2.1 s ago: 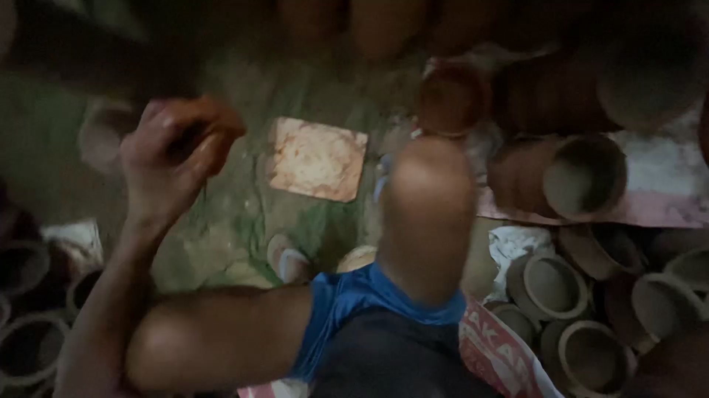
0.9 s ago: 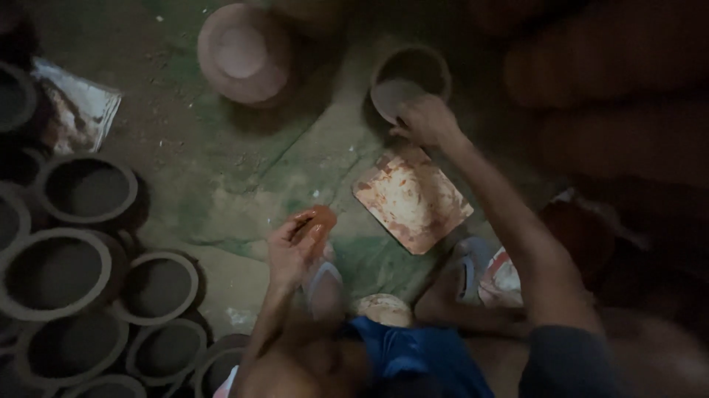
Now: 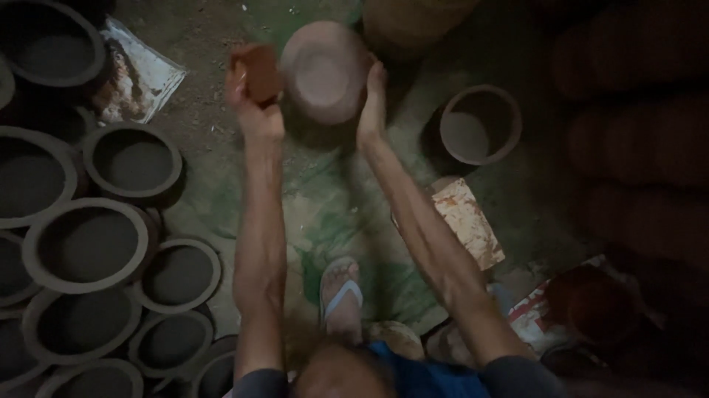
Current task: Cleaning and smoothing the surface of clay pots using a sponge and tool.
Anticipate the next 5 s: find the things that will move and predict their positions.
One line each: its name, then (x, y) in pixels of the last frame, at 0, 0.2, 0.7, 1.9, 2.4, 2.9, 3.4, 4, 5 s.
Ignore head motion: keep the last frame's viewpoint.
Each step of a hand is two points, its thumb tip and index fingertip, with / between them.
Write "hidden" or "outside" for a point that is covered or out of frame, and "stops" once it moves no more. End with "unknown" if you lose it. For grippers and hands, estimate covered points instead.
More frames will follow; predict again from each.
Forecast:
orange slip-soaked sponge: (257, 73) (249, 109) (367, 175) (593, 284) (688, 341) (605, 340) (642, 364) (638, 382) outside
round clay pot: (326, 72) (330, 112) (437, 197) (549, 279) (588, 311) (624, 351) (579, 292) (619, 308) (591, 281)
left hand: (240, 72)/(240, 52) (227, 113)/(232, 94) (331, 185)/(350, 141) (629, 292)/(616, 235) (675, 350)/outside (578, 349)/(626, 364) (613, 367)/(664, 389) (629, 372)/(678, 388) outside
right hand: (381, 71)/(377, 57) (381, 102)/(368, 92) (495, 187)/(456, 162) (565, 285)/(527, 245) (597, 315)/(563, 267) (620, 329)/(596, 307) (583, 309)/(567, 284) (611, 323)/(596, 279) (547, 343)/(533, 312)

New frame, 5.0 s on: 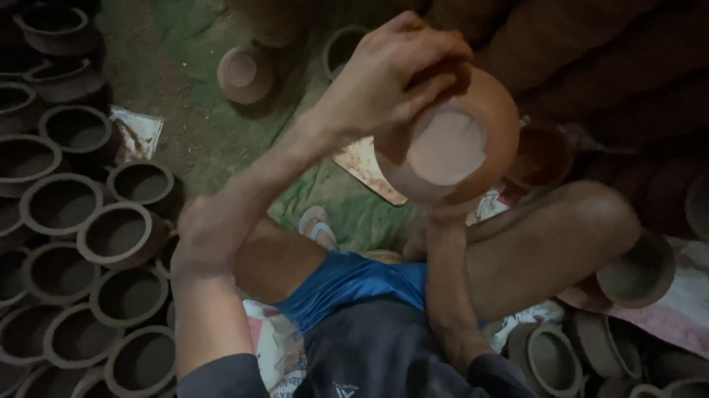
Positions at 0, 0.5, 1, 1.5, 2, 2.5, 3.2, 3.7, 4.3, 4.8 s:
orange slip-soaked sponge: (445, 72) (384, 159) (426, 161) (376, 218) (370, 220) (387, 202) (391, 196) (401, 162) (396, 142) (329, 171)
round clay pot: (448, 137) (452, 137) (416, 148) (402, 154) (402, 154) (404, 156) (408, 156) (416, 158) (428, 163) (442, 150)
left hand: (451, 86)/(462, 59) (397, 165)/(403, 151) (417, 187)/(444, 171) (364, 236)/(385, 231) (364, 244)/(382, 230) (371, 229)/(397, 225) (390, 204)/(407, 196) (396, 187)/(413, 169) (394, 164)/(410, 146) (322, 173)/(329, 154)
right hand: (475, 223)/(450, 199) (483, 160)/(453, 137) (486, 149)/(444, 129) (471, 145)/(433, 130) (470, 144)/(432, 133) (477, 145)/(435, 134) (492, 166)/(453, 143) (493, 164)/(453, 140) (494, 157)/(455, 134) (482, 159)/(442, 139)

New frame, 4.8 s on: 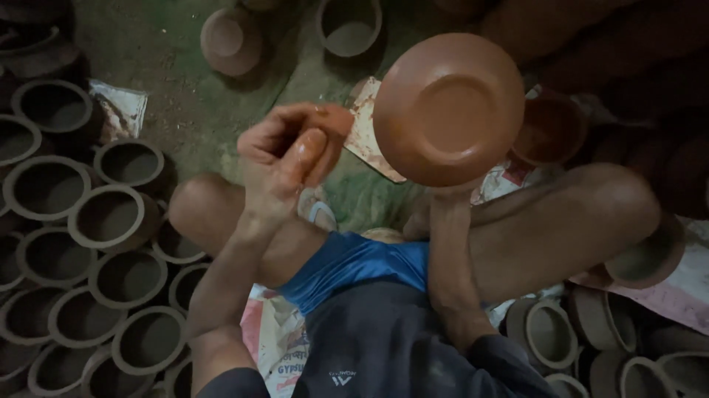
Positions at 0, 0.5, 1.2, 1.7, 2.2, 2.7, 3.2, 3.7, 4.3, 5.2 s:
orange slip-soaked sponge: (325, 135) (382, 179) (333, 116) (376, 134) (379, 202) (380, 180) (348, 131) (364, 101) (361, 110) (370, 183)
round clay pot: (448, 109) (425, 107) (397, 137) (385, 138) (381, 140) (371, 140) (371, 130) (362, 142) stops
left hand: (317, 137)/(324, 115) (390, 181)/(402, 181) (323, 96)/(338, 85) (379, 154)/(398, 141) (379, 209)/(393, 201) (379, 193)/(396, 172) (360, 156)/(373, 141) (370, 114)/(383, 97) (356, 141)/(378, 120) (369, 189)/(384, 175)
right hand: (490, 119)/(448, 97) (489, 104)/(442, 84) (459, 117)/(405, 110) (448, 124)/(379, 130) (459, 113)/(380, 120) (450, 111)/(370, 117) (453, 112)/(371, 121) (435, 127)/(361, 132) (446, 123)/(369, 139) (438, 121)/(367, 123)

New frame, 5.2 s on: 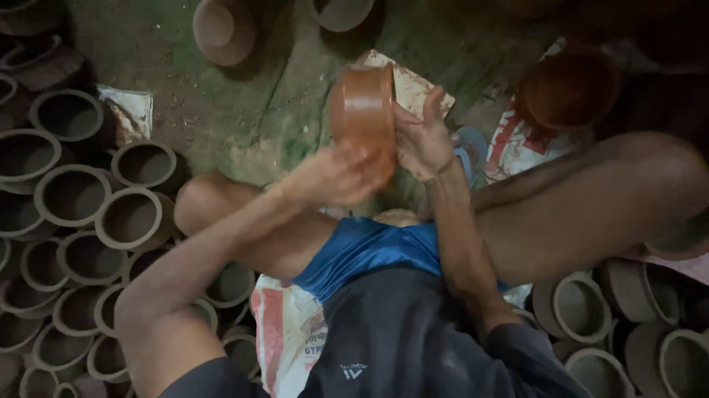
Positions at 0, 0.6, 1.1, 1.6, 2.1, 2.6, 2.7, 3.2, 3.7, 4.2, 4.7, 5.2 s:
orange slip-soaked sponge: (371, 163) (358, 93) (377, 141) (361, 155) (362, 163) (373, 155) (370, 121) (362, 150) (340, 103) (360, 104) (361, 73) (353, 64)
left hand: (370, 169)/(385, 153) (361, 116)/(377, 103) (377, 156)/(396, 142) (357, 152)/(382, 143) (362, 179)/(382, 166) (370, 164)/(388, 151) (367, 140)/(387, 124) (362, 164)/(380, 147) (343, 132)/(360, 111) (359, 136)/(380, 117) (356, 100)/(373, 79) (362, 73)/(370, 62)
right hand: (442, 88)/(367, 97) (428, 103)/(367, 108) (443, 92)/(368, 100) (441, 93)/(366, 99) (443, 89)/(365, 94) (445, 89)/(369, 94) (439, 93)/(367, 98) (448, 92)/(367, 90) (452, 89)/(365, 90) (454, 96)/(371, 95) (441, 100)/(363, 99) (447, 98)/(358, 108)

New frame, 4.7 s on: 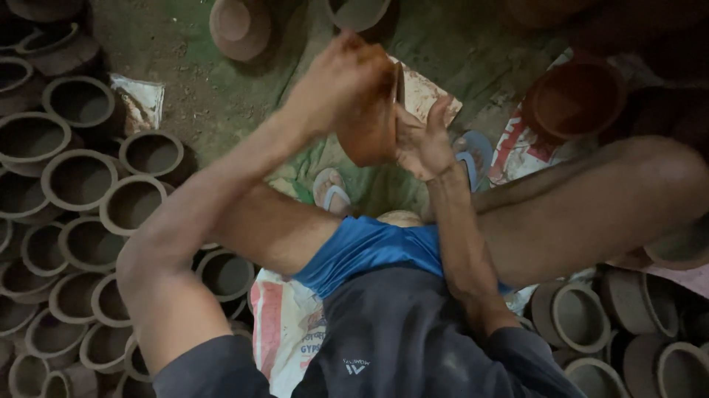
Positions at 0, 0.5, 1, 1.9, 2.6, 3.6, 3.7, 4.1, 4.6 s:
orange slip-soaked sponge: (371, 72) (364, 63) (296, 90) (413, 95) (375, 141) (343, 114) (354, 105) (406, 86) (380, 154)
round clay pot: (367, 115) (370, 116) (416, 104) (405, 114) (404, 121) (399, 105) (396, 103) (417, 120) (401, 112)
left hand: (365, 99)/(383, 78) (372, 72)/(381, 61) (302, 90)/(310, 87) (407, 113)/(417, 101) (381, 153)/(387, 137) (346, 113)/(351, 107) (363, 105)/(365, 97) (407, 105)/(417, 88) (383, 155)/(390, 153)
right hand: (451, 101)/(371, 98) (455, 100)/(366, 107) (427, 77)/(409, 85) (426, 159)/(430, 145) (414, 169)/(422, 165) (373, 143)/(395, 135) (386, 147)/(400, 127) (440, 156)/(446, 153) (418, 161)/(426, 148)

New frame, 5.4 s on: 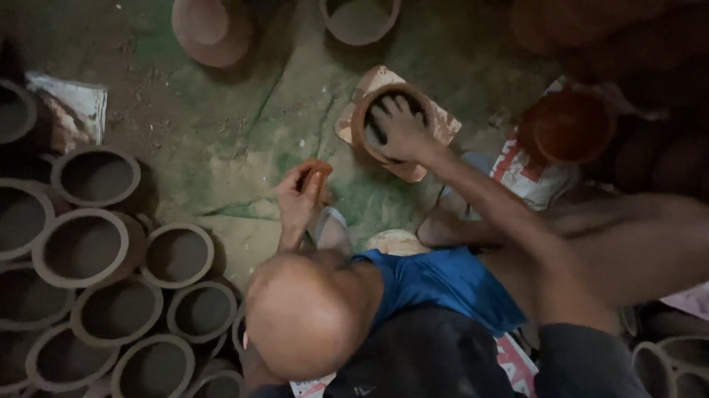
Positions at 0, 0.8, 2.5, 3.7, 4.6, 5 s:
orange slip-soaked sponge: (316, 176) (290, 155) hidden (480, 195) (493, 90) (559, 135)
round clay pot: (393, 124) outside (517, 29) stops
round clay pot: (212, 29) (212, 29) (411, 129) (581, 211) (539, 179) (571, 190)
left hand: (317, 170)/(320, 161) (297, 160)/(296, 151) unknown
right hand: (376, 143)/(372, 106) outside (362, 109)/(346, 114) (528, 146)/(474, 117) (512, 153)/(473, 119) (518, 153)/(477, 122)

